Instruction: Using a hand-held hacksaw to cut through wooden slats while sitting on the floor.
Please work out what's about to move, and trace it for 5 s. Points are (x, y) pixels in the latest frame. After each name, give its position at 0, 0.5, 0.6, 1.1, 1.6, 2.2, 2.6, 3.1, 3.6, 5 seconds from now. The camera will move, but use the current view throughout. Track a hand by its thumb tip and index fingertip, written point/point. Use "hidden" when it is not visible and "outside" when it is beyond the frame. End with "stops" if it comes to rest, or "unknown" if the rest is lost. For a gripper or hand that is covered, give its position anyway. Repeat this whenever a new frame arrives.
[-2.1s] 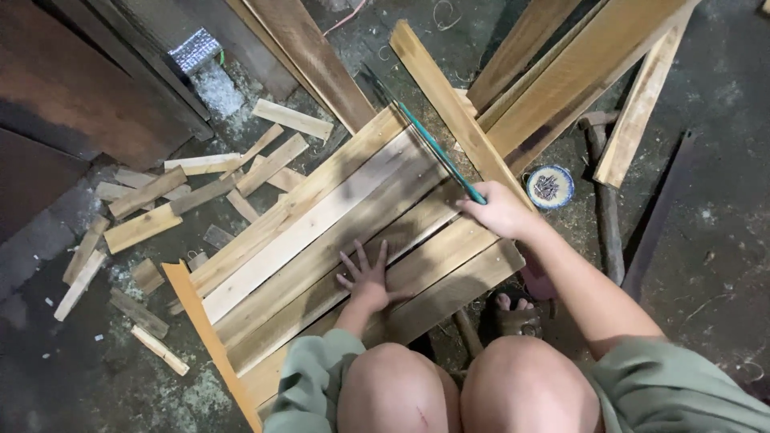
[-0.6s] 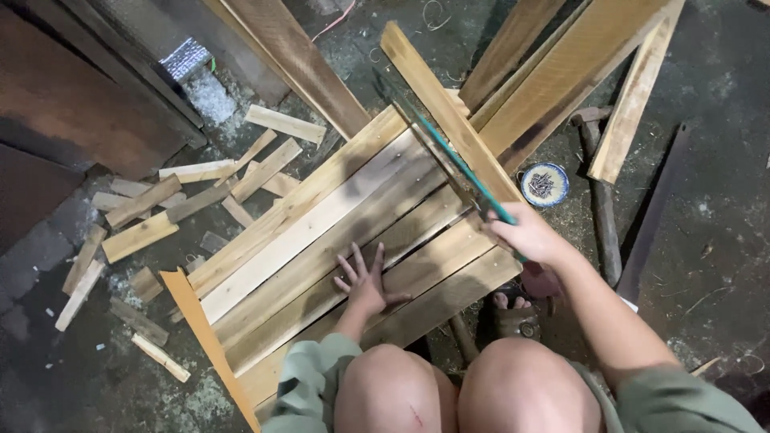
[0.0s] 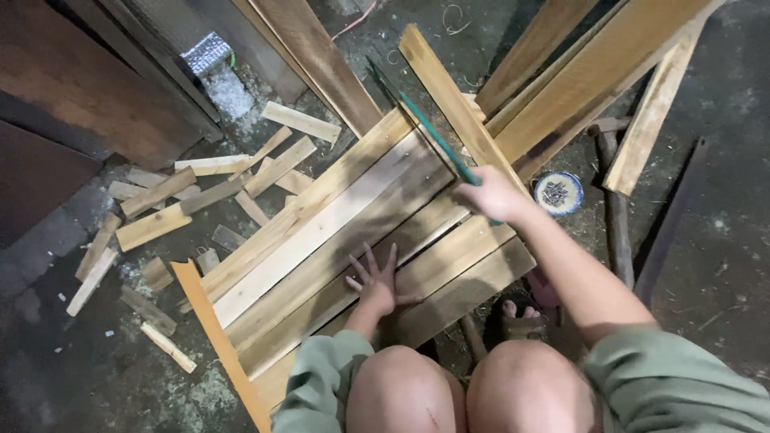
teal hacksaw: (433, 138) (460, 158) (464, 155) (461, 151) (435, 140) (445, 142) (465, 148) (460, 165) (435, 167) (468, 130)
right hand: (455, 193)/(458, 201) (506, 243)/(511, 252) (509, 236)/(515, 246) (508, 228)/(511, 239) (470, 210)/(476, 213) (482, 212)/(486, 218) (525, 215)/(528, 221) (499, 233)/(503, 236) (474, 252)/(483, 254) (501, 165)/(521, 179)

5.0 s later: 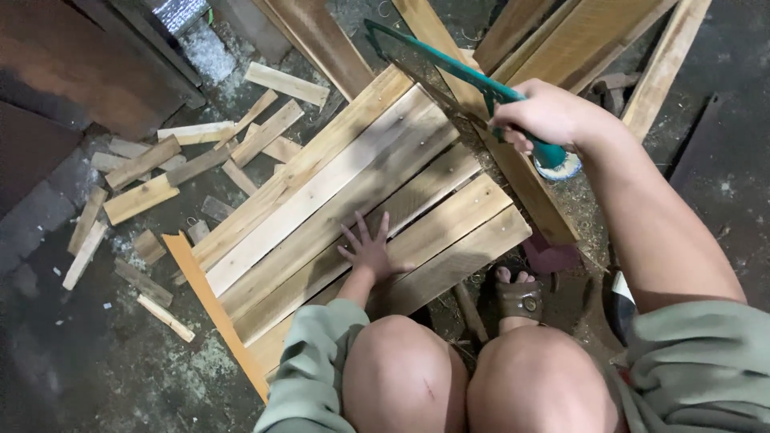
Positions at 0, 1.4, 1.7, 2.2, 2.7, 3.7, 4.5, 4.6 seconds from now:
teal hacksaw: (457, 84) (442, 101) (445, 102) (446, 118) (416, 98) (487, 28) (388, 204) (360, 218)
left hand: (417, 267)/(385, 212) (416, 268)/(385, 212) (414, 267)/(384, 212) (415, 270)/(383, 212) (413, 269)/(384, 212) (414, 268)/(382, 212) (297, 237)/(324, 211) (295, 238)/(315, 222)
right hand: (493, 122)/(513, 138) (482, 167)/(489, 181) (484, 168)/(493, 180) (484, 191)/(487, 193) (451, 160)/(459, 165) (508, 76)/(529, 85) (476, 287)/(479, 264) (464, 287)/(457, 268)

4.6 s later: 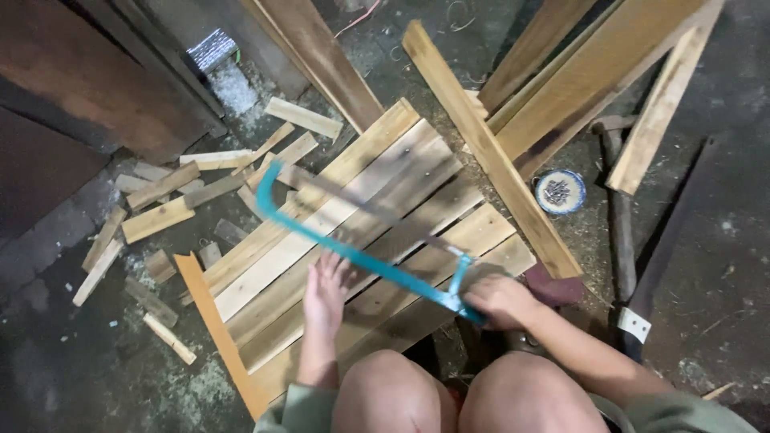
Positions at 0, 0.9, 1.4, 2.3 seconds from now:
teal hacksaw: (371, 247) (368, 276) (406, 233) (491, 211)
left hand: (309, 264)/(328, 249) (330, 284)/(333, 294) (334, 292)/(347, 282) (383, 304)/(351, 265)
right hand: (473, 320)/(466, 300) (469, 327)/(464, 318) (474, 324)/(481, 312) (529, 312)/(528, 313)

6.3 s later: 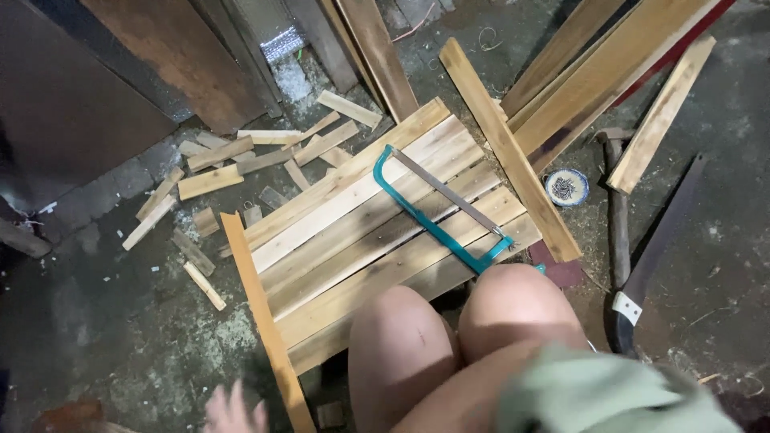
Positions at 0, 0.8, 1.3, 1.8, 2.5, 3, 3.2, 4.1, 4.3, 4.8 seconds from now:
teal hacksaw: (443, 219) (440, 215) (446, 212) (442, 225) (442, 225) (442, 225) (442, 225) (447, 225) (455, 218) (490, 192)
left hand: (264, 406)/(238, 382) (337, 309)/(310, 292) (373, 271)/(351, 254) (396, 244)/(376, 228) stops
right hand: (204, 282)/(172, 274) (449, 264)/(459, 240) (458, 248)/(471, 241) (484, 160)/(485, 165) (439, 110)/(449, 122) (446, 105)/(451, 117) (465, 102)/(461, 100) (462, 269)/(470, 255) (477, 258)/(482, 250) (533, 244)/(539, 251)

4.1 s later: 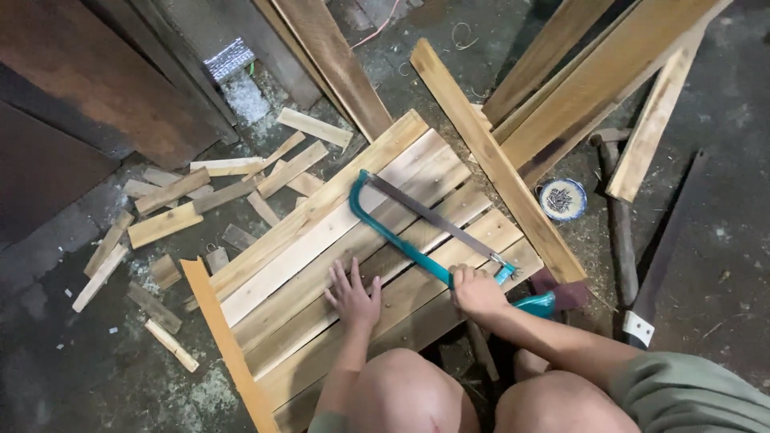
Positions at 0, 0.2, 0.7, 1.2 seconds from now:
teal hacksaw: (433, 243) (441, 238) (476, 210) (458, 209)
left hand: (378, 278)/(355, 259) (377, 279)/(353, 260) (377, 280)/(354, 261) (396, 262)/(384, 244)
right hand: (454, 293)/(461, 277) (468, 283)/(473, 273) (529, 272)/(536, 276) (509, 267)/(519, 282)

